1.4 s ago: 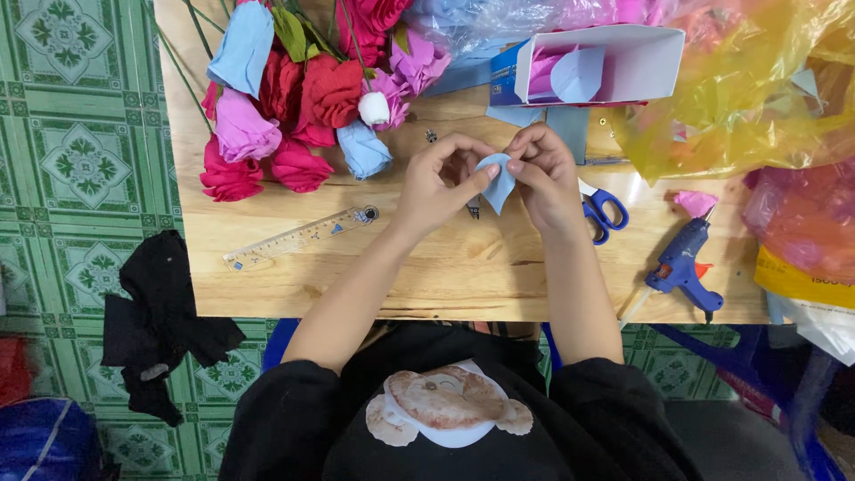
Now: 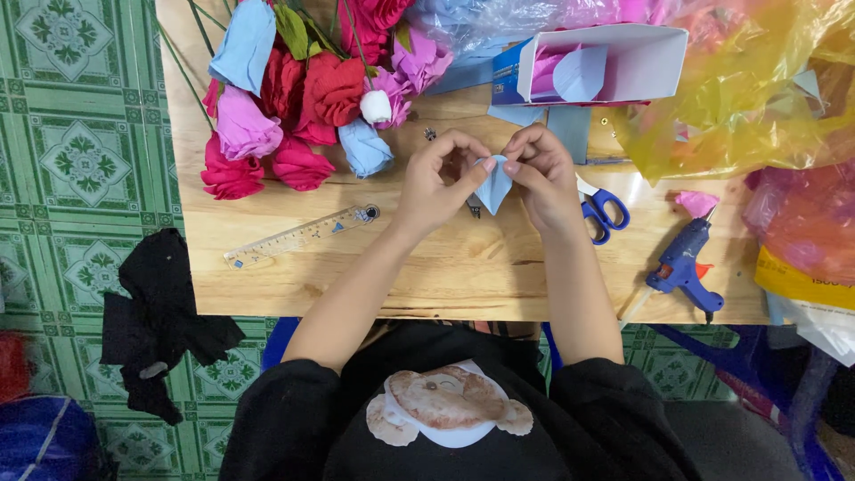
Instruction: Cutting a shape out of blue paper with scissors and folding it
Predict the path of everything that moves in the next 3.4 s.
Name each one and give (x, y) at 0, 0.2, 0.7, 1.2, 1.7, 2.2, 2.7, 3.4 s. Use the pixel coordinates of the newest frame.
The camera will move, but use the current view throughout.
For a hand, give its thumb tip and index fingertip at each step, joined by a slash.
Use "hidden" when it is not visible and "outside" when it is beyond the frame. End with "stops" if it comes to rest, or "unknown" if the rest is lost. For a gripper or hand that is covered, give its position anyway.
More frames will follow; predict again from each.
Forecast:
left hand: (492, 160)/(489, 151) (492, 162)/(486, 153) (493, 163)/(493, 150) (490, 159)/(493, 143) (479, 148)/(486, 131) (495, 162)/(494, 153) (490, 159)/(491, 155) (488, 161)/(486, 159)

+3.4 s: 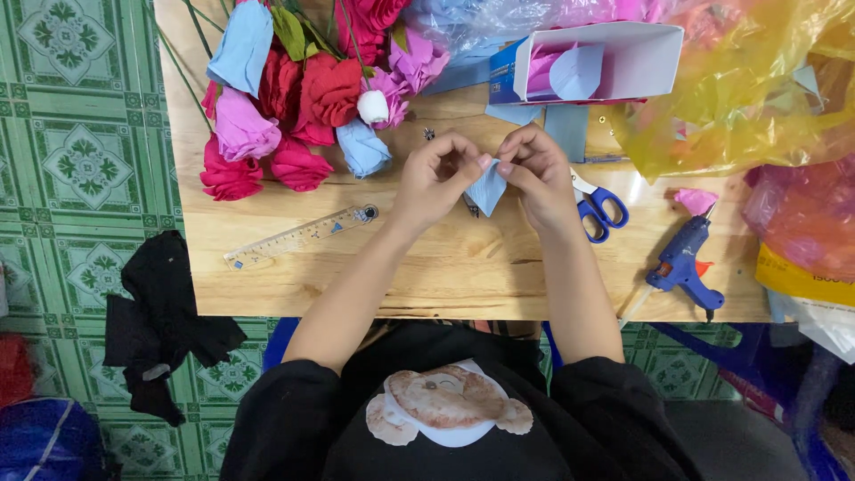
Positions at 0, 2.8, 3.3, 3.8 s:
light blue paper petal: (486, 188) (576, 54) stops
blue rectangular paper piece: (566, 128) (566, 115) (609, 98) (655, 93)
left hand: (486, 159)/(484, 158) outside unknown
right hand: (499, 166)/(506, 150) (558, 129)/(600, 108) (609, 97)/(619, 103) (666, 97)/(653, 108)

